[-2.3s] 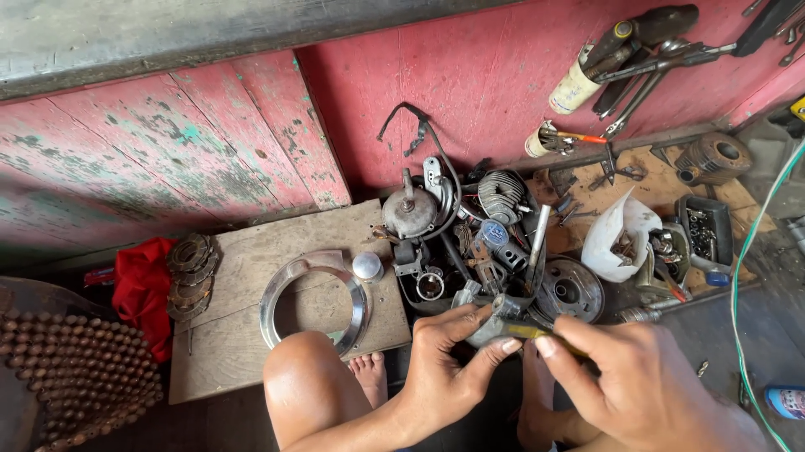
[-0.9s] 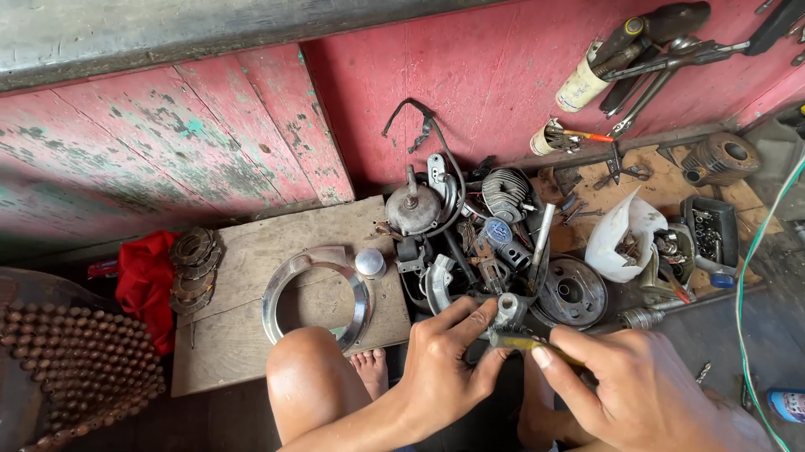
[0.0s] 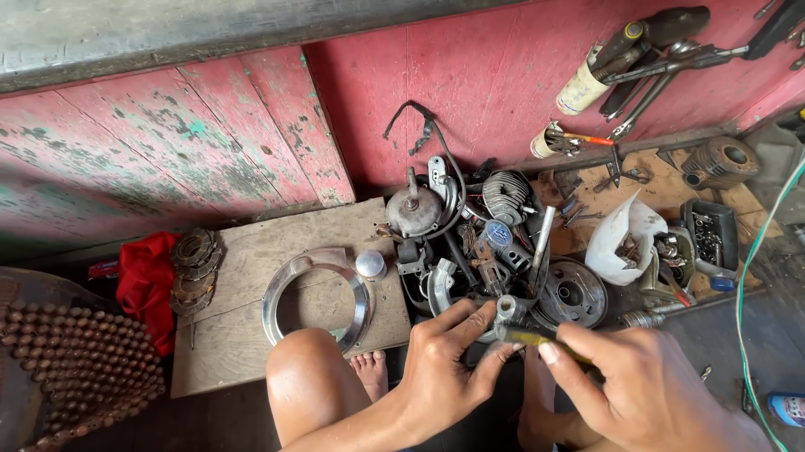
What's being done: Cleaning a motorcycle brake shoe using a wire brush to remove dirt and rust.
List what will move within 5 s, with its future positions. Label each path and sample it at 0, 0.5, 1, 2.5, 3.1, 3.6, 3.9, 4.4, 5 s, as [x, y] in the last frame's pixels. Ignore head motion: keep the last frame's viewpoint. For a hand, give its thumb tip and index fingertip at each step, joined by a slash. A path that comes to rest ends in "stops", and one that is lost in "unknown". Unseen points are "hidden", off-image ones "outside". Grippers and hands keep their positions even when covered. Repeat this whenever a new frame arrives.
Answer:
yellow-handled wire brush: [553, 345] [564, 342] [567, 329] [559, 345] [559, 348] [568, 341] [572, 330] [565, 343] [571, 340]
left hand: [512, 342]/[502, 303] [521, 344]/[512, 314] [522, 342]/[511, 308] [523, 343]/[520, 316] [525, 343]/[521, 315] stops
right hand: [548, 356]/[571, 366] [555, 353]/[574, 359] [562, 338]/[581, 344] [551, 355]/[566, 356] [550, 359]/[581, 372] [557, 350]/[568, 358] [564, 339]/[583, 347] [551, 351]/[572, 361] [558, 350]/[584, 364]

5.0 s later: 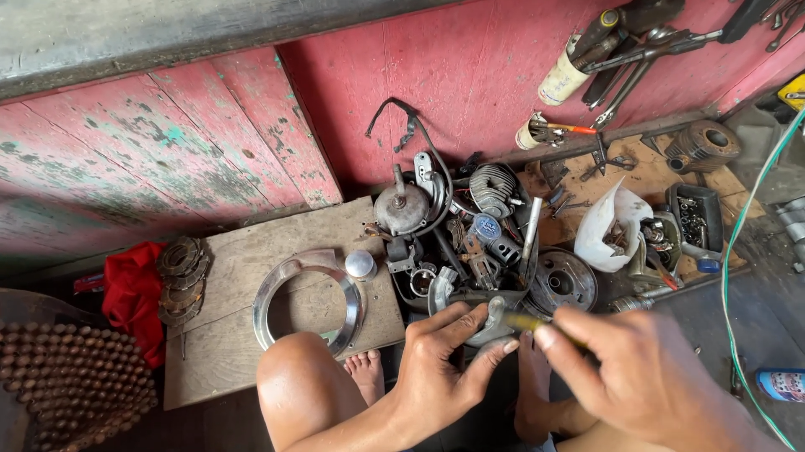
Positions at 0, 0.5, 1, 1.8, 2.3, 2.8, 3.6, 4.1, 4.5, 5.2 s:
curved grey metal brake shoe: [484, 334] [481, 331] [485, 328] [485, 330] [495, 327] [485, 312] [512, 343] [494, 334] [490, 320] [495, 315]
yellow-handled wire brush: [556, 331] [550, 336] [556, 322] [556, 329] [548, 315] [535, 338] [566, 310] [566, 326] [556, 320] [550, 336]
left hand: [513, 342]/[504, 308] [509, 340]/[504, 301] [510, 337]/[504, 302] [512, 338]/[505, 305] [514, 344]/[512, 332] [498, 333]/[490, 304] [524, 369]/[494, 354] [514, 356]/[506, 310] [511, 346]/[500, 294] [512, 336]/[508, 295]
right hand: [543, 342]/[570, 355] [540, 346]/[556, 349] [545, 331]/[564, 337] [542, 338]/[564, 347] [541, 326]/[559, 328] [522, 348]/[545, 347] [558, 320]/[579, 319] [556, 337]/[580, 349] [534, 343]/[560, 348] [537, 347]/[561, 351]

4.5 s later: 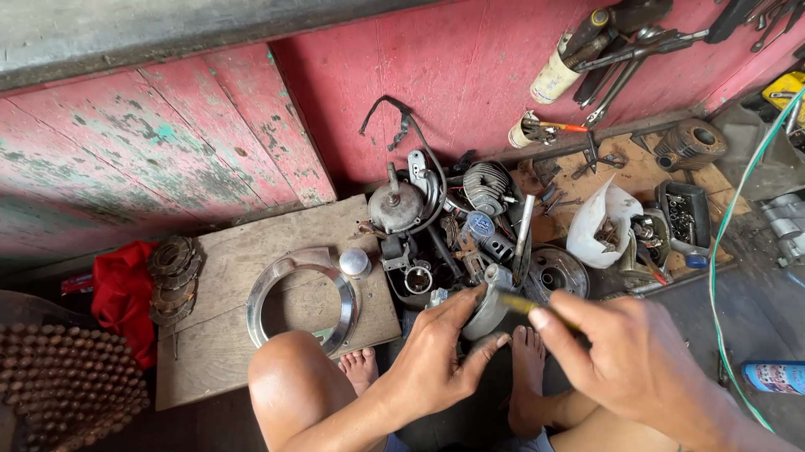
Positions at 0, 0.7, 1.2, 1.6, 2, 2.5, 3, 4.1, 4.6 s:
yellow-handled wire brush: [550, 315] [544, 331] [546, 326] [541, 340] [553, 320] [547, 327] [558, 321] [540, 339] [539, 345]
left hand: [506, 340]/[495, 290] [506, 330]/[503, 290] [502, 329]/[498, 291] [506, 338]/[508, 298] [511, 338]/[511, 295] [508, 336]/[505, 300] [507, 339]/[507, 301] [497, 338]/[503, 293] [499, 343]/[494, 287]
right hand: [528, 337]/[553, 343] [531, 341]/[555, 346] [533, 336]/[563, 345] [534, 346]/[553, 343] [541, 333]/[560, 325] [535, 339]/[555, 341] [549, 330]/[564, 326] [531, 352]/[556, 352] [530, 358]/[550, 351]

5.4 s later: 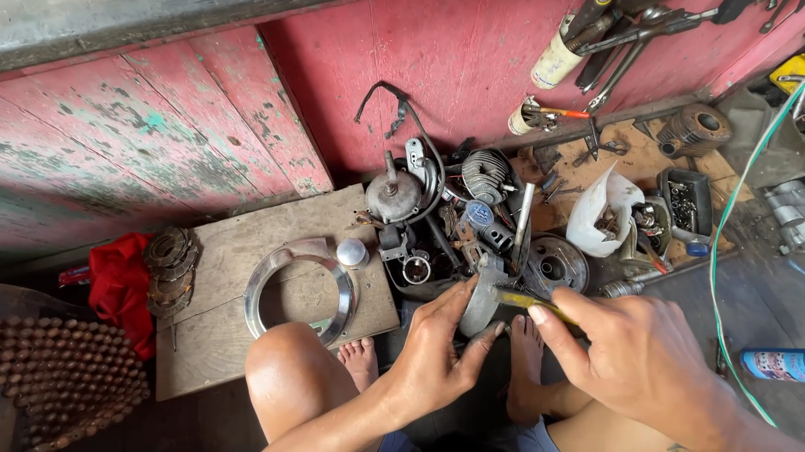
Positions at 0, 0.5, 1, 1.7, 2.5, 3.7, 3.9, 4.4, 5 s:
curved grey metal brake shoe: [481, 303] [480, 304] [482, 301] [497, 325] [493, 297] [495, 298] [489, 290] stops
yellow-handled wire brush: [551, 310] [547, 317] [535, 327] [556, 305] [580, 245] [554, 275] [555, 293] [553, 269] [551, 279]
left hand: [501, 326]/[494, 276] [499, 328]/[497, 284] [493, 329]/[494, 278] [509, 351]/[510, 340] [498, 346]/[508, 287] [515, 335]/[508, 322] [503, 324]/[506, 313] [501, 319]/[499, 303] [503, 321]/[506, 293]
right hand: [540, 323]/[558, 313] [532, 331]/[551, 325] [519, 338]/[547, 340] [519, 342]/[501, 284] [575, 261]/[566, 227] [564, 300]/[542, 258] [560, 316]/[534, 276] [569, 291]/[548, 257] [562, 307]/[541, 273]

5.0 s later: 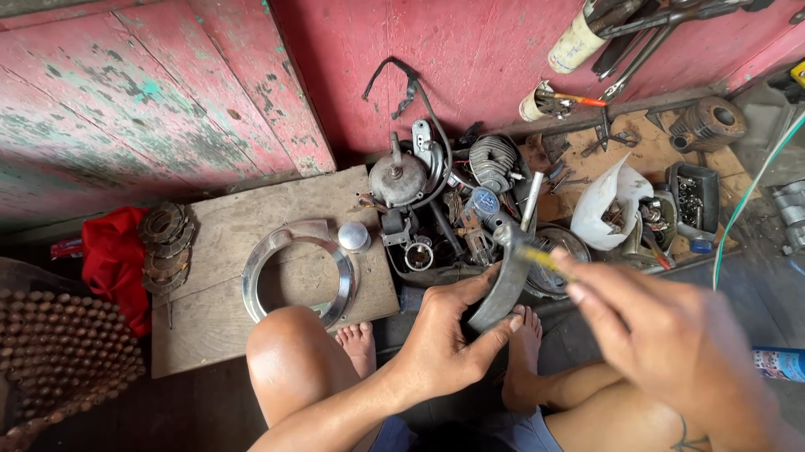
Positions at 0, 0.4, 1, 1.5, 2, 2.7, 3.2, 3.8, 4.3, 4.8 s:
curved grey metal brake shoe: [507, 282] [505, 272] [506, 273] [501, 268] [501, 272] [506, 277] [508, 284] [494, 281] [482, 270] [474, 254]
yellow-handled wire brush: [569, 276] [537, 325] [550, 296] [550, 305] [553, 288] [556, 293] [567, 278] [569, 268] [573, 277] [547, 297]
left hand: [518, 319]/[522, 289] [504, 315]/[512, 304] [516, 312]/[517, 278] [512, 311]/[509, 275] [511, 314]/[509, 267] [511, 323]/[515, 276] [516, 325]/[517, 314] [514, 319]/[516, 282] [500, 303]/[486, 312] [489, 284]/[491, 283]
right hand: [579, 306]/[558, 269] [549, 347]/[519, 307] [561, 316]/[540, 294] [562, 324]/[534, 292] [564, 309]/[545, 283] [567, 313]/[548, 285] [587, 300]/[569, 273] [582, 275]/[555, 246] [581, 287]/[559, 275] [558, 318]/[533, 276]

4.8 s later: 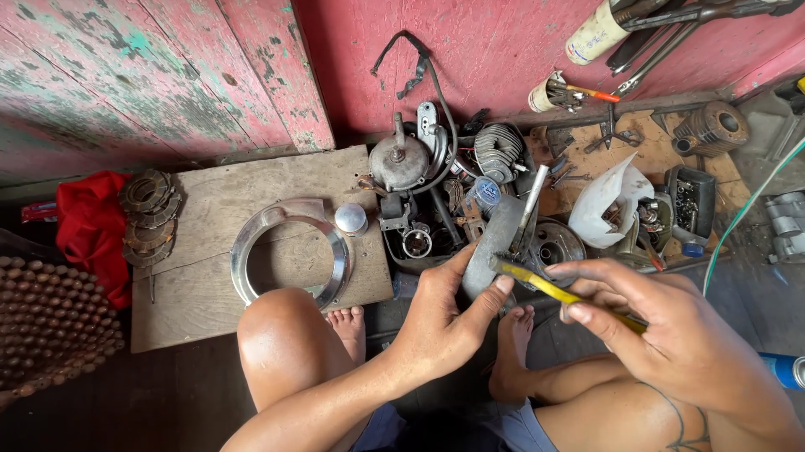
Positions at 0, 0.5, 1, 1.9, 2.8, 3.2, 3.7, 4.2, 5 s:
curved grey metal brake shoe: [494, 246] [507, 253] [506, 262] [510, 265] [487, 258] [484, 256] [503, 255] [509, 263] [509, 266]
yellow-handled wire brush: [563, 295] [587, 286] [573, 308] [571, 305] [539, 333] [532, 339] [534, 332] [561, 306] [559, 306]
left hand: [509, 279]/[510, 278] [521, 297]/[524, 243] [449, 248]/[526, 256] [426, 255]/[522, 252] [401, 240]/[512, 236] [401, 240]/[508, 229] [425, 265]/[505, 237] [426, 264]/[502, 249] [422, 267]/[512, 247]
right hand: [574, 318]/[550, 272] [601, 311]/[578, 271] [590, 331]/[561, 294] [585, 330]/[571, 294] [562, 352]/[532, 321] [571, 353]/[534, 332] [563, 352]/[528, 319] [586, 327]/[562, 299] [584, 333]/[563, 306]

